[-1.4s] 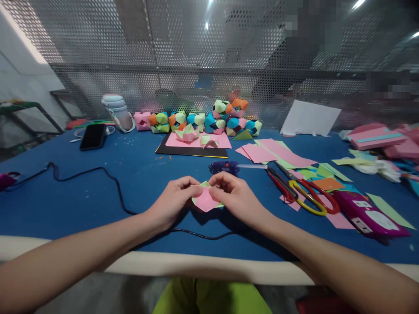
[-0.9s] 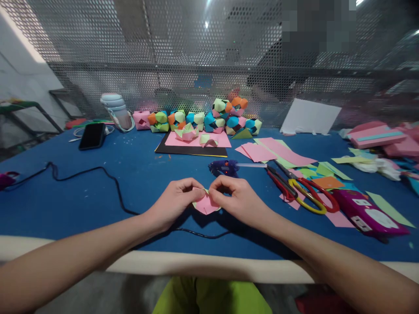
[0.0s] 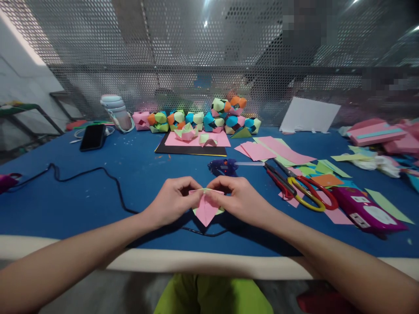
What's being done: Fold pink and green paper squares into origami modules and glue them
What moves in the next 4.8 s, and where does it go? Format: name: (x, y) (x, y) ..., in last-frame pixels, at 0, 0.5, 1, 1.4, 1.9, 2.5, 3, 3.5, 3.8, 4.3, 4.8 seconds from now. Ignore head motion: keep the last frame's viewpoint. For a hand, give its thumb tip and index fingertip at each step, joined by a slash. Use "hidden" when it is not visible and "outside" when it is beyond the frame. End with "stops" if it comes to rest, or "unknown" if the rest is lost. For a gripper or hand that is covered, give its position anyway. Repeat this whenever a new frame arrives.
pink and green origami module: (206, 208) (207, 209) (204, 189) (205, 195) (205, 199) (195, 181) (193, 181) stops
blue hot glue gun: (223, 167) (223, 167) (223, 167) (223, 167) (223, 167) (223, 167) (222, 166) (214, 176) (212, 181) (213, 181) (215, 180)
left hand: (205, 192)/(203, 198) (202, 198)/(201, 199) (199, 186)/(195, 192) (207, 189)/(208, 190) (207, 192)/(207, 196) (195, 177)/(193, 178) (193, 177)/(188, 177) (187, 177)/(187, 178) stops
right hand: (209, 192)/(208, 198) (208, 194)/(206, 201) (209, 184)/(214, 196) (211, 187)/(215, 198) (210, 190)/(215, 201) (231, 183)/(248, 193) (220, 174)/(225, 180) (211, 186)/(216, 188) (211, 187)/(216, 190) (212, 187)/(218, 191) (212, 186)/(219, 191)

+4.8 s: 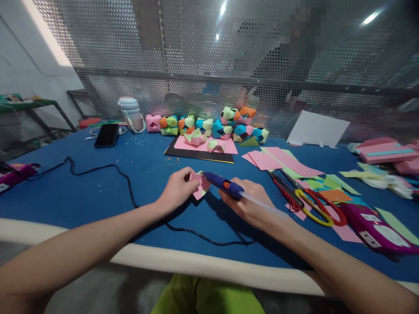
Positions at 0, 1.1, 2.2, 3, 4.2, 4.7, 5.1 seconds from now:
pink and green origami module: (200, 186) (200, 186) (200, 182) (213, 202) (215, 206) (212, 205) (209, 211)
blue hot glue gun: (226, 185) (226, 186) (230, 174) stops
left hand: (199, 181)/(198, 183) (199, 181)/(198, 183) (199, 180)/(198, 178) (216, 195)/(211, 195) (216, 193)/(213, 195) (213, 191)/(212, 197) (208, 201)/(210, 202)
right hand: (222, 191)/(228, 196) (222, 191)/(228, 196) (228, 176)/(228, 179) (221, 191)/(219, 194) (221, 194)/(219, 200) (220, 190)/(216, 200) (217, 198)/(215, 204)

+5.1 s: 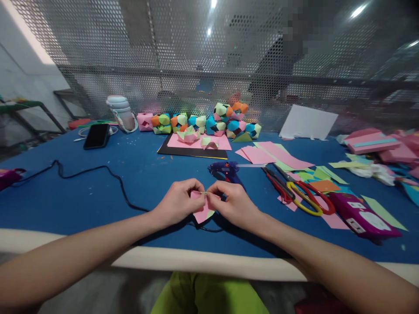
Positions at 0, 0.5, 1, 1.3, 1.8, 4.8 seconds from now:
pink and green origami module: (202, 208) (204, 207) (206, 208) (206, 211) (205, 215) (193, 144)
left hand: (202, 198)/(203, 199) (206, 192)/(205, 196) (204, 195)/(201, 197) (203, 198)/(207, 201) (204, 201)/(201, 206) (168, 175)/(169, 169)
right hand: (209, 195)/(208, 201) (211, 191)/(209, 198) (208, 194)/(209, 202) (206, 196)/(210, 207) (208, 199)/(209, 209) (217, 185)/(218, 185)

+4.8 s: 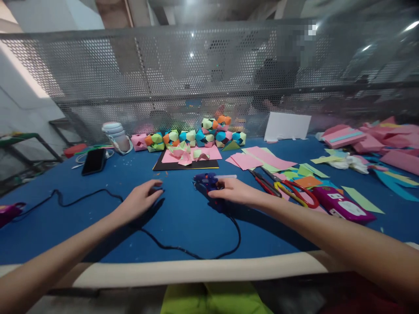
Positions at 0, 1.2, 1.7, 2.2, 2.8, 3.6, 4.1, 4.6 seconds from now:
blue hot glue gun: (207, 181) (139, 175) (136, 174) stops
pink paper square: (245, 161) (245, 161) (245, 161) (244, 157) (226, 179) (218, 181) stops
light green paper square: hidden hidden hidden hidden hidden (253, 161) (242, 151) (246, 151)
right hand: (209, 194)/(211, 194) (144, 183)/(153, 187) (234, 171)/(235, 168) (251, 160)/(248, 163) (239, 168)/(239, 174) (260, 168)/(257, 170) (261, 159)/(258, 163) (266, 150)/(266, 153)

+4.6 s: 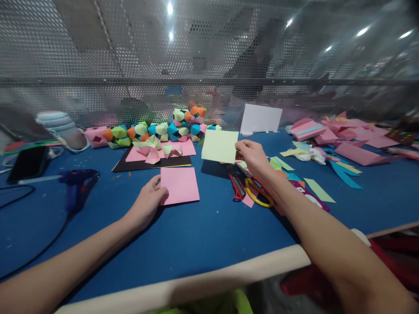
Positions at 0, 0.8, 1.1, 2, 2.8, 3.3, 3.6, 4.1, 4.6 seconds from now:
pink paper square: (179, 185) (170, 179) (167, 177) (186, 186) (169, 188) (166, 184) (162, 183) stops
light green paper square: (220, 147) (207, 187) (205, 181) hidden (189, 169) stops
left hand: (170, 194)/(173, 175) (161, 185)/(162, 168) (156, 183)/(159, 169) (160, 174)/(162, 177) unknown
right hand: (236, 147)/(236, 150) (214, 170)/(211, 166) (218, 169)/(212, 163) (200, 184)/(198, 176) (182, 178)/(174, 172) (181, 179)/(175, 174) (181, 175)/(179, 171) (187, 165)/(190, 169) (177, 171)/(180, 171)

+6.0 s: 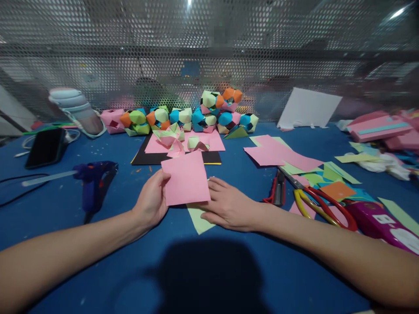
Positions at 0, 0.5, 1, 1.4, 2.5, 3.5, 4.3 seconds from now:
pink paper square: (186, 179) (187, 180) (188, 180) (201, 187) (206, 195) (204, 206) (194, 209)
light green paper square: (202, 218) (220, 202) (247, 172) (256, 176) stops
left hand: (174, 176)/(177, 169) (174, 176)/(179, 169) (175, 175)/(179, 167) (186, 179)/(189, 178) (185, 179)/(184, 182) (184, 191)/(188, 193) (177, 187)/(184, 191)
right hand: (202, 215)/(196, 203) (225, 186)/(223, 180) (227, 185)/(221, 177) (210, 173)/(213, 178) (213, 175)/(215, 177) (212, 191)/(205, 193) (206, 221)/(200, 224)

